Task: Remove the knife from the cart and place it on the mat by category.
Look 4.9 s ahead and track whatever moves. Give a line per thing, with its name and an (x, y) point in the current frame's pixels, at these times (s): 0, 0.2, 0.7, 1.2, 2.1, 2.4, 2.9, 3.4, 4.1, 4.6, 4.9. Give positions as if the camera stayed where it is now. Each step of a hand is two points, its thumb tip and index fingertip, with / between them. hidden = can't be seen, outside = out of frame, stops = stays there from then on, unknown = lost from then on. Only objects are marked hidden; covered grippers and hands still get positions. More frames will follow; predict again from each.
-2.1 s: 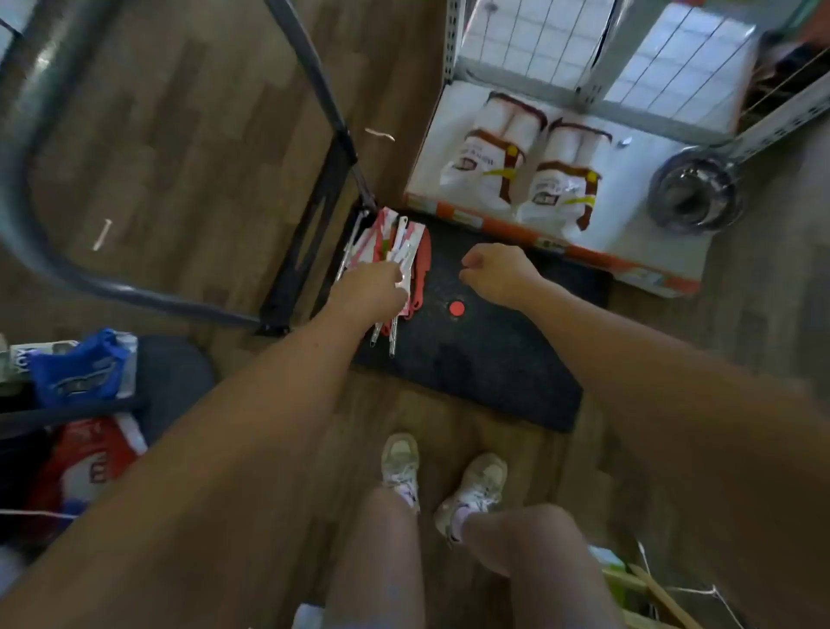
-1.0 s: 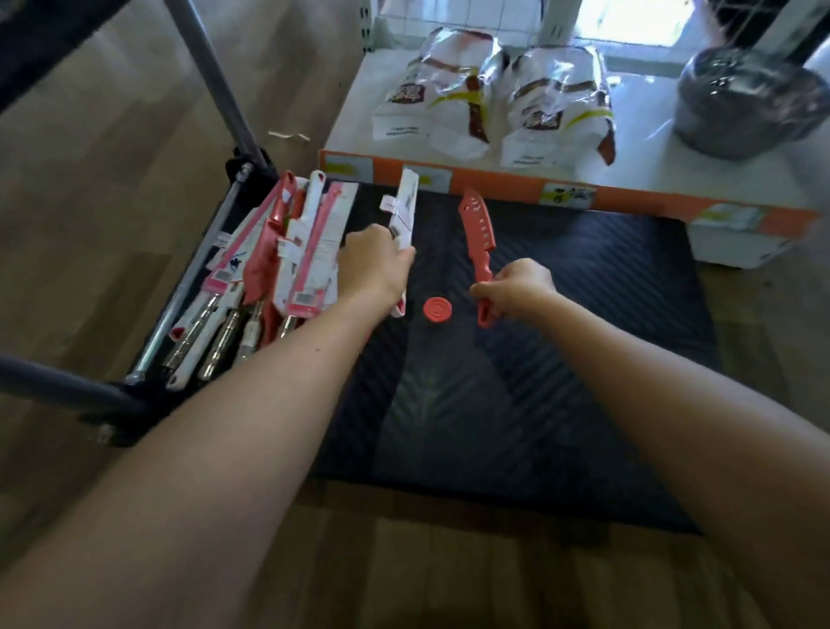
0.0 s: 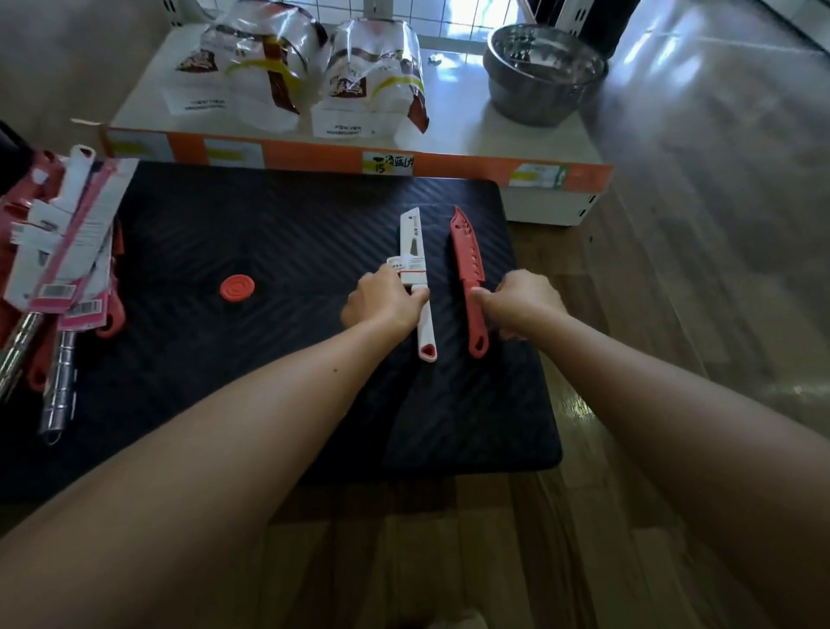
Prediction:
steel knife in pink sleeve: (60, 279) (60, 279) (60, 279) (60, 279) (74, 282) (107, 267) (241, 265) (296, 269) stops
steel knife in pink sleeve: (84, 306) (84, 306) (84, 306) (84, 306) (93, 293) (151, 264) (309, 273) (329, 278) (336, 275) stops
left hand: (420, 282)/(394, 281) (397, 271)/(363, 257) (249, 263)/(217, 245) (42, 320)/outside (62, 344)/(45, 361) (107, 331)/(104, 342) (227, 317)/(221, 323) (291, 316)/(274, 318) (240, 304)/(246, 307) (92, 316)/(92, 314) (23, 334)/(16, 331)
right hand: (469, 287)/(489, 307) (438, 277)/(461, 266) (279, 256)/(304, 236) (79, 288)/(119, 289) (64, 338)/(96, 353) (122, 302)/(152, 331) (280, 300)/(303, 334) (300, 304)/(321, 328) (277, 300)/(293, 305) (123, 304)/(157, 313) (80, 294)/(122, 303)

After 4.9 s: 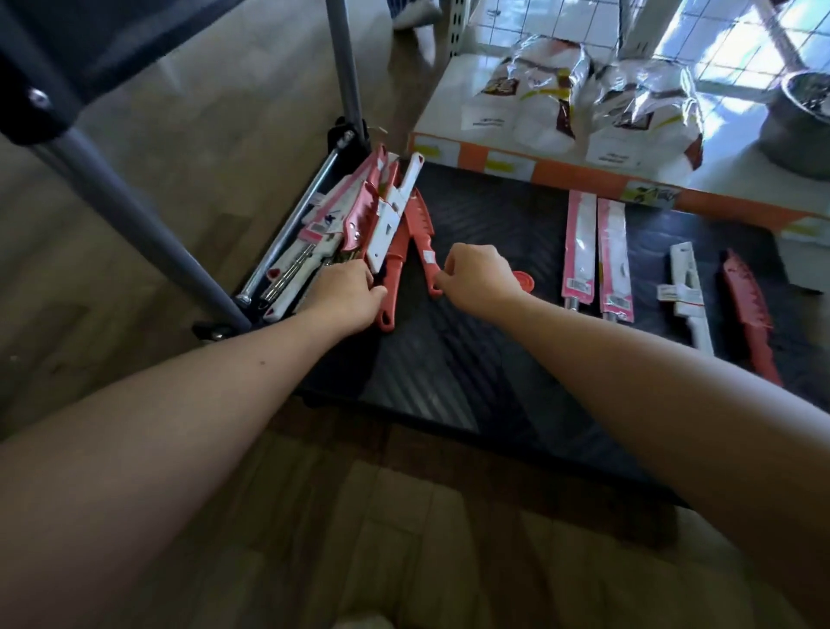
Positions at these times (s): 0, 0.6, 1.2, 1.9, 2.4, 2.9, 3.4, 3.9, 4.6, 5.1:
red sheathed knife: (396, 259) (396, 255) (425, 261) (583, 248) (742, 293) (765, 310) (724, 304) stops
red sheathed knife with sticker: (424, 241) (421, 240) (467, 246) (662, 269) (769, 310) (789, 322) (792, 324) (793, 307) stops
left hand: (386, 283)/(370, 280) (388, 293)/(374, 274) (426, 300)/(421, 294) (591, 292)/(592, 291) (766, 340)/(738, 323) (781, 356)/(779, 364) (783, 341)/(744, 310) (695, 322)/(683, 283) (446, 280)/(439, 243) (388, 205)/(385, 194)
right hand: (431, 262)/(448, 276) (422, 273)/(435, 279) (451, 272)/(463, 287) (646, 304)/(658, 327) (749, 330)/(753, 346) (770, 345)/(772, 362) (784, 350)/(787, 348) (747, 324)/(741, 296) (472, 276)/(462, 250) (422, 211)/(401, 185)

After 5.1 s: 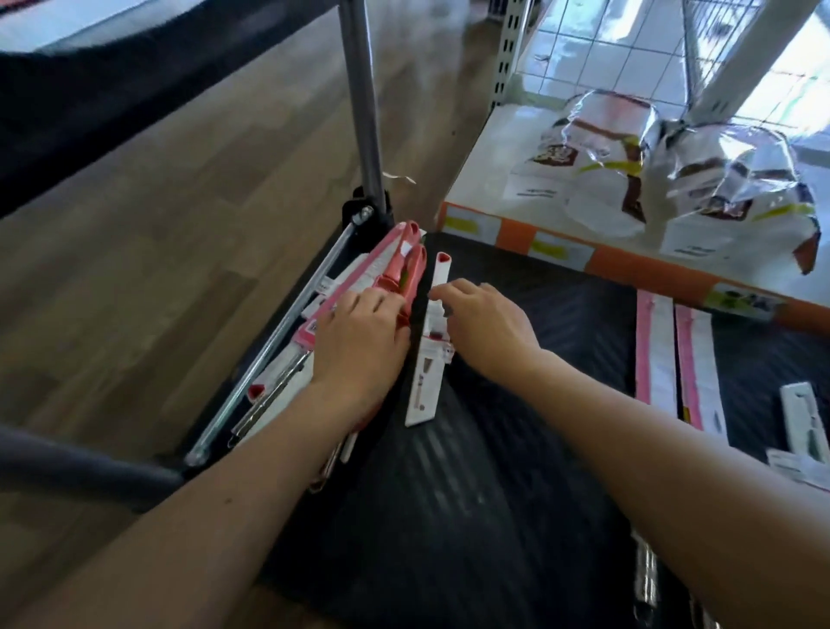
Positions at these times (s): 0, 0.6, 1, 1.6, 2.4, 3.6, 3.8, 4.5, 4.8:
white sheathed knife: (432, 340) (450, 363) (462, 366) (482, 369) (527, 420) outside outside outside outside
red sheathed knife: (411, 285) (411, 285) (411, 285) (450, 352) (495, 389) outside outside outside outside
left hand: (406, 313)/(405, 293) (407, 314)/(433, 291) (416, 315)/(442, 299) (419, 314)/(438, 313) (442, 356)/(454, 331) (739, 487)/(721, 502) (776, 509)/(761, 526) (812, 528)/(801, 541) outside
right hand: (450, 314)/(426, 279) (468, 332)/(437, 298) (503, 353)/(479, 313) (519, 374)/(516, 364) (527, 447)/(534, 465) outside/(826, 549) outside outside/(826, 541) outside

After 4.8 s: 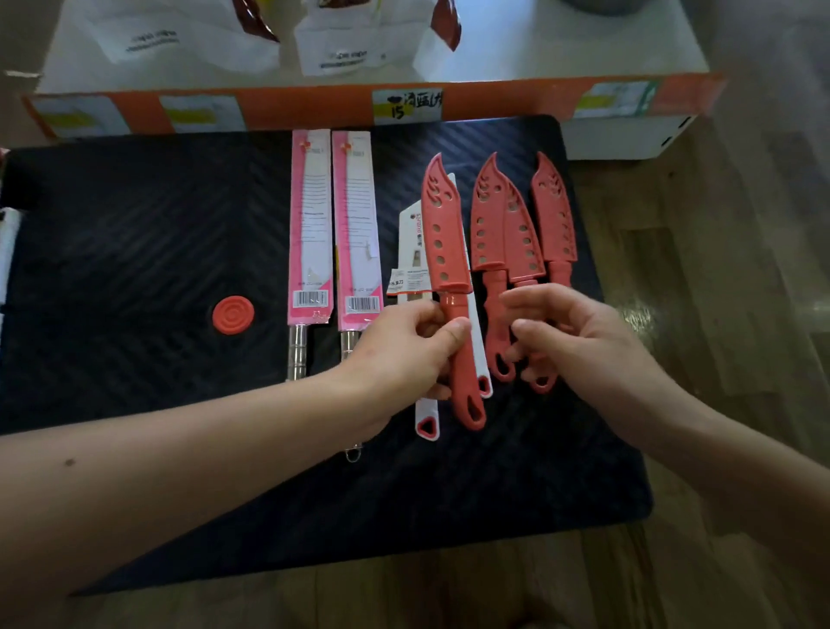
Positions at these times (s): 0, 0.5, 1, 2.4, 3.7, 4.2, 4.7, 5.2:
red sheathed knife: (453, 292) (520, 277) (523, 267) stops
red sheathed knife with sticker: outside outside outside outside (2, 247) outside outside (12, 348)
left hand: (465, 311)/(475, 321) (544, 307)/(536, 310) (481, 317)/(483, 283) outside outside outside outside outside
right hand: (508, 320)/(493, 299) (570, 308)/(560, 295) (496, 318)/(488, 305) outside outside/(18, 226) outside outside (40, 340)/(21, 392)

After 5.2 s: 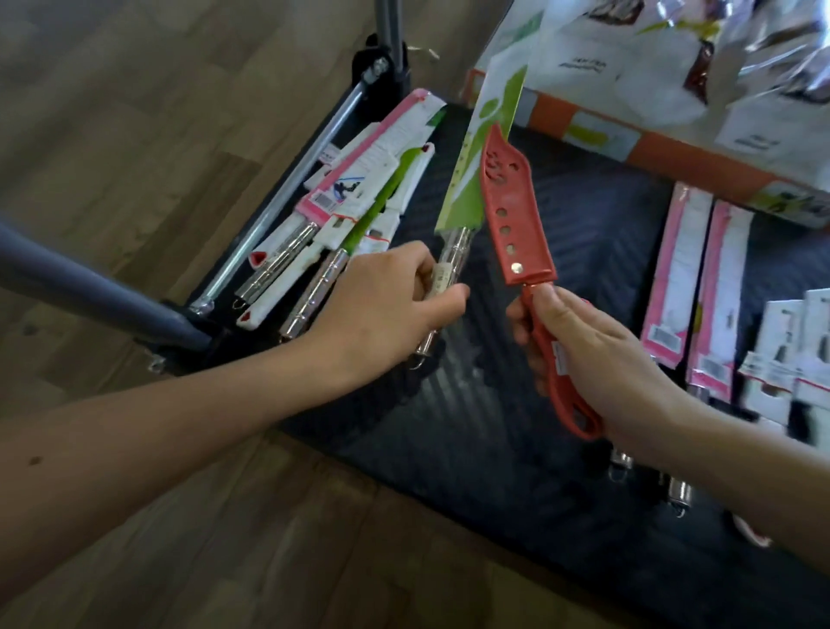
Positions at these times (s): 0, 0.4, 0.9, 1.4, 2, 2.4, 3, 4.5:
red sheathed knife with sticker: (533, 283) (712, 322) (723, 359) (803, 409) outside outside stops
steel knife in green sleeve: (463, 214) (548, 265) (585, 298) (586, 287) stops
left hand: (469, 278)/(426, 295) (560, 324)/(521, 331) (611, 361)/(566, 350) (751, 383)/(690, 347) outside outside outside (614, 369)/(567, 303)
right hand: (530, 283)/(502, 317) (701, 322)/(664, 351) (716, 359)/(685, 384) (798, 406)/(765, 426) outside outside outside (653, 366)/(653, 315)

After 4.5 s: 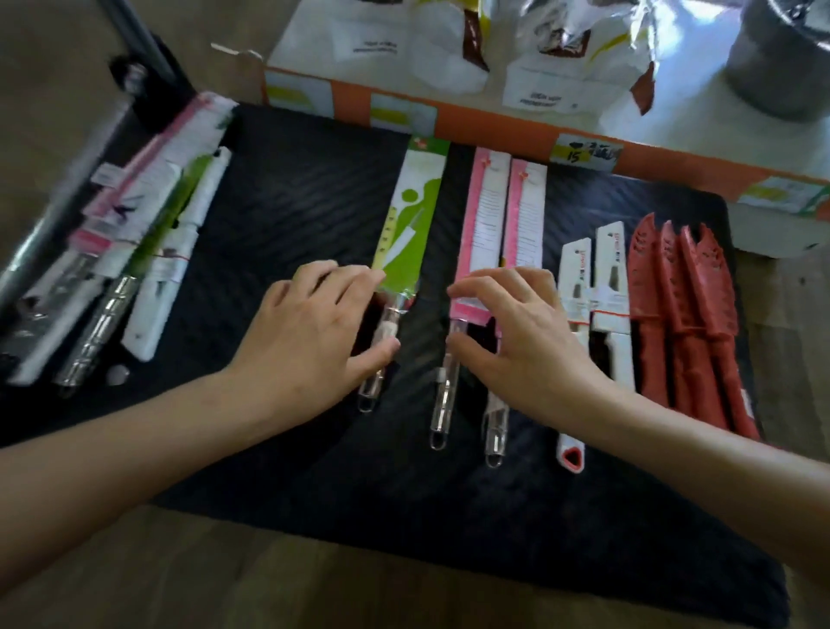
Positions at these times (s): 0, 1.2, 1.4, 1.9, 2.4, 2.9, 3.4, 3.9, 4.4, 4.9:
white sheathed knife: (110, 263) (110, 263) (110, 263) (123, 260) (113, 271) (105, 265) (122, 282) (181, 249) (384, 294) (566, 322)
white sheathed knife: (176, 253) (176, 253) (176, 253) (176, 253) (176, 266) (198, 262) (242, 286) (277, 289) (500, 323) (618, 361)
left hand: (399, 339)/(371, 283) (122, 295)/(83, 248) (112, 291)/(91, 260) (129, 296)/(109, 264) (118, 289)/(110, 287) (115, 275)/(115, 259) (138, 284)/(139, 275) (195, 260)/(198, 247) (382, 294)/(396, 287) (570, 326)/(574, 317)
right hand: (443, 326)/(440, 277) (199, 249)/(160, 200) (207, 246)/(162, 203) (225, 233)/(168, 193) (223, 220)/(165, 198) (234, 231)/(185, 204) (245, 288)/(236, 261) (251, 314)/(292, 326) (486, 333)/(483, 363) (605, 358)/(601, 374)

